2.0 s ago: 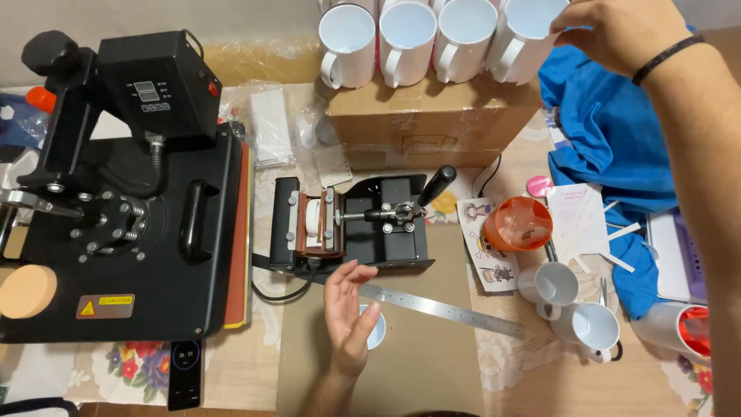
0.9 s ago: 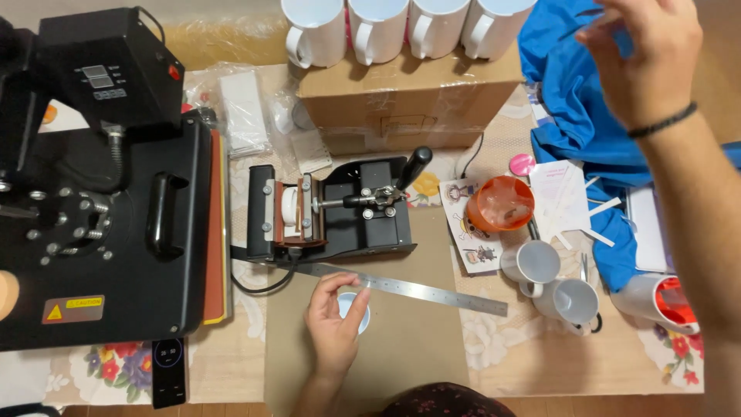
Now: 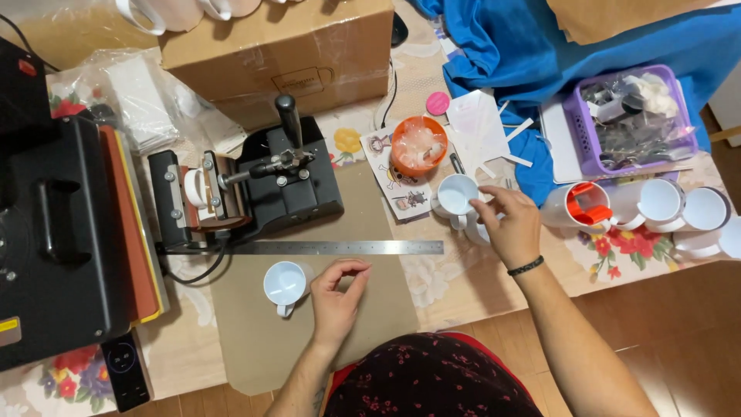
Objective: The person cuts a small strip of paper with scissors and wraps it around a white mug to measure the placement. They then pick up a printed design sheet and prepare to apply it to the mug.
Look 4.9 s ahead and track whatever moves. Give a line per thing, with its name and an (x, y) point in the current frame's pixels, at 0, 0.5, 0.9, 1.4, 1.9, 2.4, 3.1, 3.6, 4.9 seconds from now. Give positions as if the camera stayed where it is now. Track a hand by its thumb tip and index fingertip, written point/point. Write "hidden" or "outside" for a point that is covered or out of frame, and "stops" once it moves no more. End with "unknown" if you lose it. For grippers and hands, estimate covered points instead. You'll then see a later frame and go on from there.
orange plastic cup: (418, 147) (410, 147) (411, 146) (417, 132) (432, 132) (438, 135) stops
purple design sheet with white back: hidden hidden hidden hidden hidden hidden (394, 183) (412, 220) (412, 220)
left hand: (366, 272)/(368, 269) (367, 278)/(369, 274) (401, 207)/(385, 205) (399, 207)/(389, 207) (395, 206)/(391, 210) (399, 206)/(395, 209) (395, 200)/(395, 194) (399, 210)/(390, 202) (394, 290)/(397, 286)
right hand: (477, 202)/(482, 182) (403, 182)/(427, 112) (402, 175)/(426, 110) (408, 154)/(441, 95) (417, 155)/(457, 98) (448, 217)/(449, 207) (416, 201)/(421, 200) (427, 206)/(429, 192) (440, 196)/(440, 197)

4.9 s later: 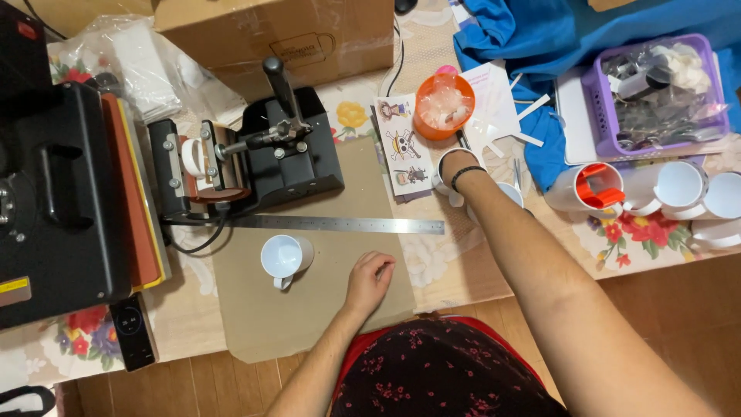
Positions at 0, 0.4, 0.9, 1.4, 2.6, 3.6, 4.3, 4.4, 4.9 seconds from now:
small white paper strip: hidden hidden hidden (413, 219) (411, 224) (397, 227) (388, 229) (386, 229) (390, 246)
black-handled scissors: (519, 188) (519, 188) (519, 188) (519, 188) (522, 205) (540, 190) (412, 295) (420, 293) (409, 224)
left hand: (391, 265)/(395, 261) (395, 269)/(399, 265) (394, 246)/(396, 240) (413, 219)/(413, 211) (400, 225)/(404, 226) (385, 232)/(389, 230) (374, 237)/(378, 235) (372, 238)/(376, 234) (384, 254)/(389, 246)
right hand: (445, 173)/(445, 174) (448, 172)/(450, 176) (448, 173)/(447, 177) (426, 221)/(422, 228) (524, 231)/(532, 211) (535, 213)/(546, 192) (408, 310)/(421, 305) (410, 298)/(423, 292) (392, 231)/(417, 219)

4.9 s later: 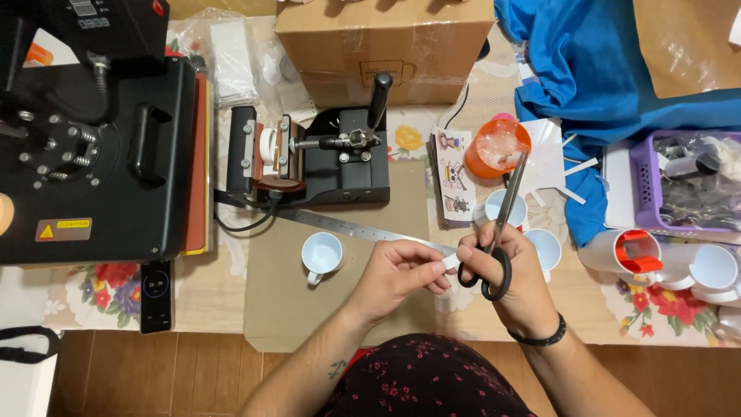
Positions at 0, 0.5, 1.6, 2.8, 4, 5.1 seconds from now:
small white paper strip: (452, 262) (448, 268) hidden (430, 215) (422, 225) (399, 194)
black-handled scissors: (496, 241) (494, 247) (615, 260) (479, 207) (436, 303) (439, 297)
left hand: (445, 268)/(448, 262) (447, 271)/(450, 267) (481, 195)/(483, 201) (414, 215)/(414, 217) (407, 233)/(410, 231) (423, 227)/(396, 198)
right hand: (457, 248)/(482, 243) (450, 259)/(475, 249) (564, 257)/(572, 263) (461, 222)/(464, 211) (410, 312)/(421, 311) (421, 310)/(432, 305)

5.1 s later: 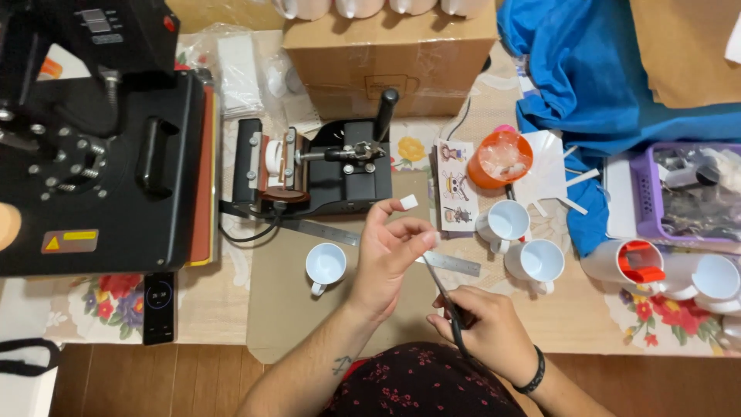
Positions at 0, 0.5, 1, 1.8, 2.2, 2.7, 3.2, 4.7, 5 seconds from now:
small white paper strip: (409, 203) (406, 231) (405, 229) hidden hidden (421, 212) (433, 218) (406, 196) (411, 234)
black-handled scissors: (449, 306) (476, 295) stops
purple design sheet with white back: hidden (470, 232) (458, 208) (442, 179) (438, 186) (441, 243) (467, 254) (445, 222) (426, 273)
left hand: (433, 236)/(405, 207) (421, 272)/(400, 235) (419, 275)/(402, 240) (419, 254)/(418, 234) (414, 259)/(413, 242) (363, 237)/(420, 218) (371, 252)/(433, 222) (400, 247)/(405, 202) (389, 254)/(407, 237)
right hand: (430, 319)/(440, 313) (483, 319)/(478, 296) (445, 246)/(436, 232) (448, 220)/(465, 220) (462, 203)/(468, 206) (475, 263)/(468, 255) (471, 278)/(466, 257) (456, 286)/(477, 250) (489, 247)/(508, 231)

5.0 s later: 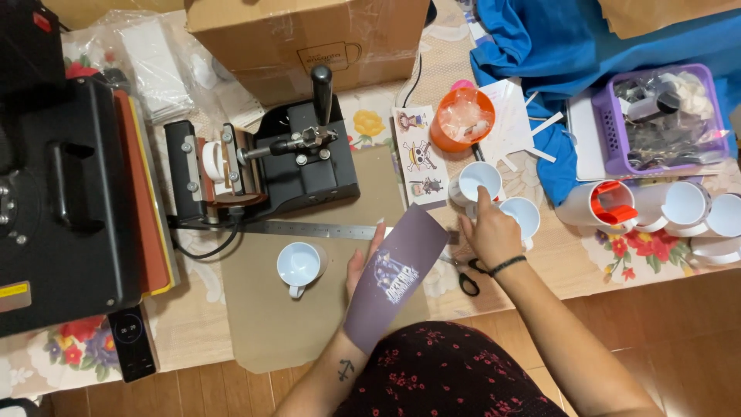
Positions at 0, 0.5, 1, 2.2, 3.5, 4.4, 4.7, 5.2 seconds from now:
small white paper strip: (381, 221) hidden hidden (324, 219) (357, 211) (332, 225) (365, 237) (374, 243)
purple design sheet with white back: (396, 278) (376, 281) (379, 288) (381, 275) (375, 277) (370, 279) (380, 278) (384, 293)
white mug: (476, 185) (473, 172) (394, 260) (389, 253) (381, 283) (378, 289) (382, 295) (384, 311)
left hand: (361, 248)/(378, 224) (344, 256)/(360, 233) (346, 221)/(383, 210) (381, 285)/(330, 220) (362, 259)/(363, 207) (398, 351)/(279, 283) (388, 343)/(354, 255) (397, 354)/(364, 274)
right hand: (464, 217)/(480, 197) (485, 190)/(493, 171) (410, 238)/(403, 223) (417, 226)/(425, 248) (415, 303)/(387, 229) (419, 299)/(415, 279) (420, 324)/(413, 303) (422, 353)/(412, 318)

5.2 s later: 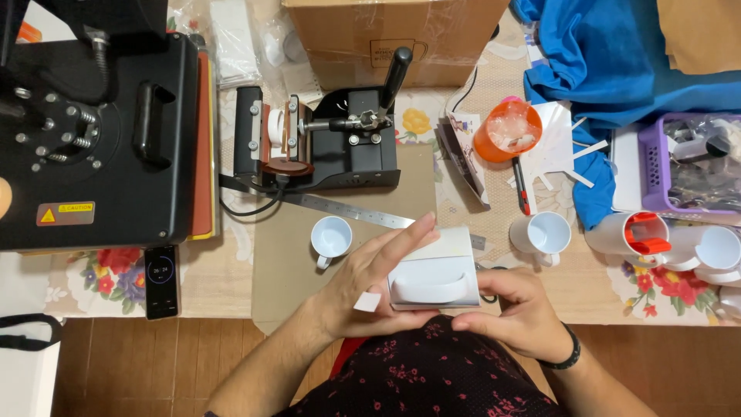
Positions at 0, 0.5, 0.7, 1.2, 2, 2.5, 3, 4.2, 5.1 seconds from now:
purple design sheet with white back: (433, 255) (440, 241) (426, 237) (412, 249) stops
white mug: (434, 268) (441, 252) (427, 244) (412, 253) stops
left hand: (437, 311)/(428, 224) (444, 292)/(422, 280) (427, 272)/(421, 235) (407, 273)/(406, 239) (410, 273)/(396, 239) (411, 273)/(391, 227) (411, 276)/(392, 225) (411, 278)/(388, 224) (411, 278)/(394, 230)
right hand: (457, 318)/(452, 287) (453, 292)/(454, 272) (432, 269)/(430, 252) (416, 269)/(415, 259) (421, 242)/(419, 253) (422, 269)/(419, 258) (426, 242)/(419, 247) (421, 246)/(421, 249) (409, 221)/(408, 222)

